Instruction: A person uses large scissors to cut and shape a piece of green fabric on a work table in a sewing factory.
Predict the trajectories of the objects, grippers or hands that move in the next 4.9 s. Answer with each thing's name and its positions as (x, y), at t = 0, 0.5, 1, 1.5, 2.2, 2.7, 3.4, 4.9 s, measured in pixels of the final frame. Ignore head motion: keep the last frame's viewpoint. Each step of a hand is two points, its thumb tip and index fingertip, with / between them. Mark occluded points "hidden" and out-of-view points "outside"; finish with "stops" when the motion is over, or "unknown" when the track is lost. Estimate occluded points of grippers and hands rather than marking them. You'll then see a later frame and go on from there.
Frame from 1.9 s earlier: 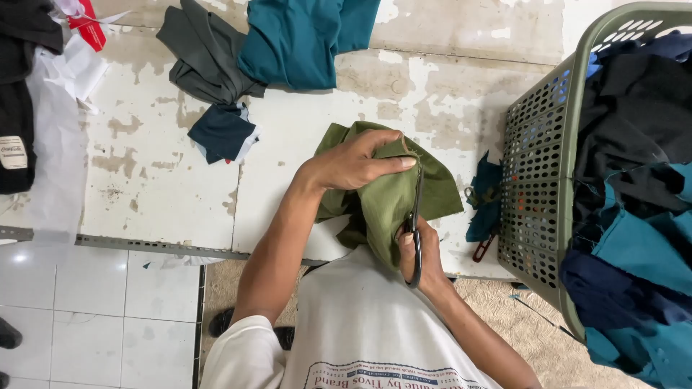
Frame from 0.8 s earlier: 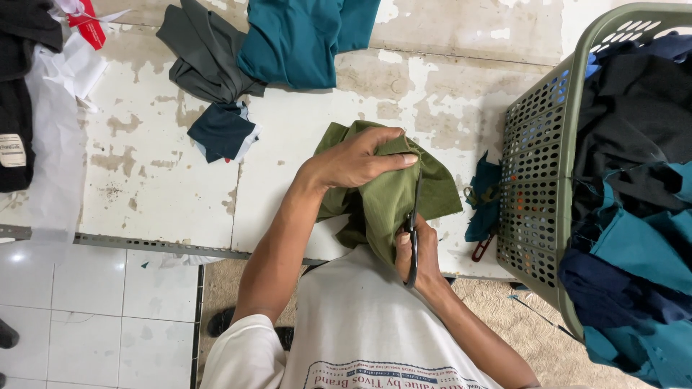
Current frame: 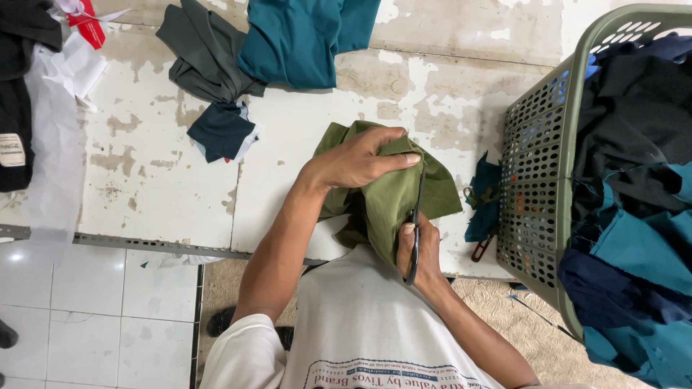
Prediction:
large black-handled scissors: (416, 221) (416, 221) (415, 220) (419, 220) (419, 219) (417, 219) (454, 206) (423, 222)
left hand: (404, 163)/(402, 160) (405, 164)/(404, 164) (409, 164)/(406, 166) (411, 168)/(407, 172) (416, 168)/(410, 175) (418, 169)/(411, 178) (416, 171)/(408, 184) (397, 149)/(394, 153)
right hand: (413, 221)/(405, 238) (409, 221)/(403, 240) (408, 220)/(402, 241) (415, 223)/(404, 237) (414, 216)/(406, 237) (408, 216)/(404, 236) (439, 205)/(420, 209) (408, 217)/(408, 234)

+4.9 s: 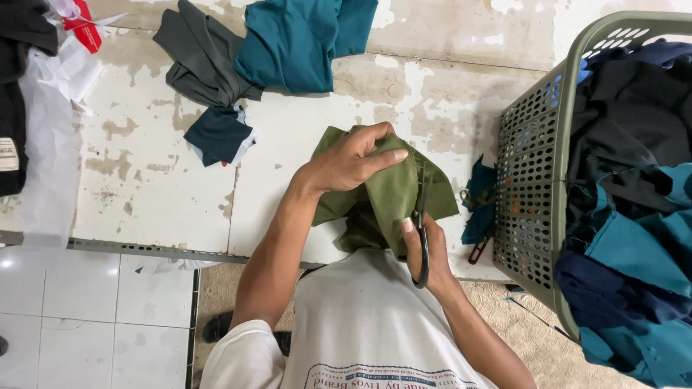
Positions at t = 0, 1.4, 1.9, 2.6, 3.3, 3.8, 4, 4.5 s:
left hand: (395, 153)/(392, 157) (397, 156)/(392, 159) (400, 158)/(395, 159) (399, 158)/(393, 157) (401, 165)/(393, 158) (408, 189)/(415, 155) (410, 193)/(419, 151) (406, 197)/(423, 151)
right hand: (406, 220)/(405, 237) (409, 240)/(411, 244) (409, 236)/(412, 241) (419, 229)/(416, 244) (419, 228)/(418, 247) (416, 240)/(413, 248) stops

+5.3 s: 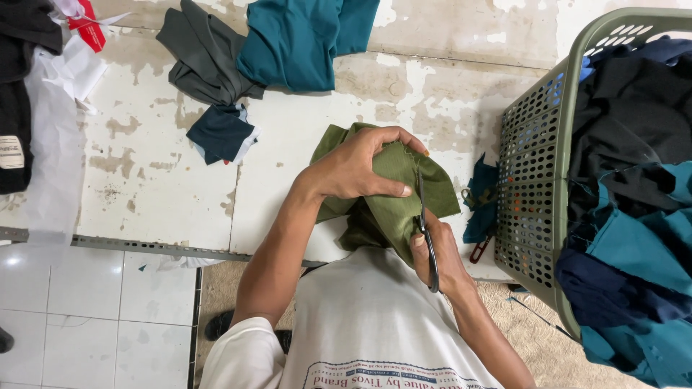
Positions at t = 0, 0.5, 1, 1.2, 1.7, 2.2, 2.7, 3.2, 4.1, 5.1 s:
large black-handled scissors: (424, 226) (423, 224) (421, 222) (421, 222) (421, 222) (424, 222) (466, 209) (466, 185) (474, 185) (490, 185)
left hand: (407, 189)/(423, 148) (406, 183)/(424, 148) (407, 184)/(426, 148) (407, 185)/(426, 149) (406, 186)/(426, 149) (405, 184)/(424, 152) (397, 196)/(420, 158) (402, 204)/(427, 155) (409, 201)/(431, 160) (404, 195)/(395, 200)
right hand: (415, 233)/(413, 242) (419, 231)/(415, 242) (418, 227)/(417, 243) (417, 227)/(417, 242) (407, 228)/(415, 242) (421, 229)/(415, 242) (448, 209)/(436, 214) (410, 191)/(440, 193) (419, 186)/(447, 192) (431, 175)/(453, 188)

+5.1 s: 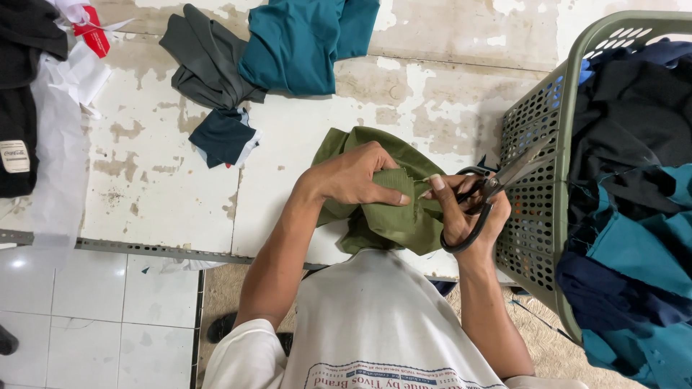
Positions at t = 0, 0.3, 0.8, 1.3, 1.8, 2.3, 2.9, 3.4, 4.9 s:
large black-handled scissors: (489, 188) (475, 189) (494, 181) (479, 189) (425, 220) stops
left hand: (404, 198)/(395, 203) (409, 201)/(394, 207) (404, 202)/(396, 206) (405, 193)/(394, 202) (402, 175)/(391, 186) stops
right hand: (431, 178)/(453, 191) (412, 193)/(443, 195) (442, 168)/(468, 184) (437, 180)/(450, 196) (420, 226)/(410, 238) stops

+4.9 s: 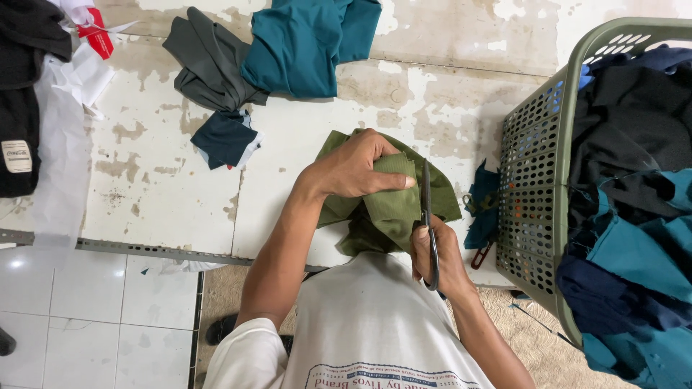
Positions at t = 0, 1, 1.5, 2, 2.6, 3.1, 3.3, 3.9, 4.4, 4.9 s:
olive green fabric: (390, 198) (391, 199) (390, 199) (389, 198) (390, 197) (388, 210) (387, 211) (388, 212) (389, 211) (391, 196)
large black-handled scissors: (427, 220) (432, 211) (424, 222) (423, 220) (430, 211) (464, 189) (460, 191) (470, 189) (469, 186) (517, 168)
left hand: (405, 179)/(395, 189) (406, 177)/(386, 196) (410, 174)/(380, 191) (411, 172)/(384, 192) (406, 176)/(379, 194) (412, 208)/(380, 215) (410, 208)/(377, 216) (403, 209)/(384, 217) (408, 206)/(385, 213) (404, 206)/(389, 214)
right hand: (420, 224)/(411, 243) (426, 215)/(416, 230) (415, 221)/(407, 244) (413, 221)/(409, 244) (418, 216)/(413, 235) (404, 193)/(434, 202) (406, 194)/(434, 203) (415, 184)/(441, 195) (411, 184)/(439, 193) (461, 163)/(486, 180)

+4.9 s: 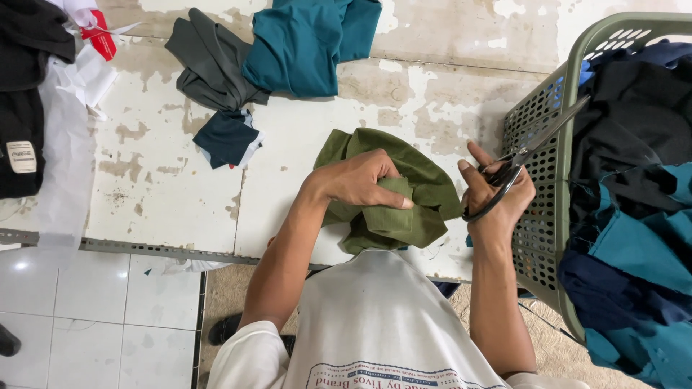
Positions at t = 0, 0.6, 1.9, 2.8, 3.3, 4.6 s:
olive green fabric: (391, 192) (386, 205) (383, 200) (384, 193) (378, 189) (360, 186)
large black-handled scissors: (517, 162) (451, 175) (451, 164) (504, 159) (501, 169) (430, 236)
left hand: (405, 202)/(389, 209) (409, 201)/(381, 206) (413, 192)/(401, 189) (379, 182)/(383, 195) (348, 135)/(351, 121) (347, 154)/(362, 148)
right hand: (461, 158)/(486, 175) (395, 187)/(427, 192) (407, 177)/(435, 182) (449, 165)/(474, 172) (441, 165)/(471, 178) (386, 204)/(402, 226)

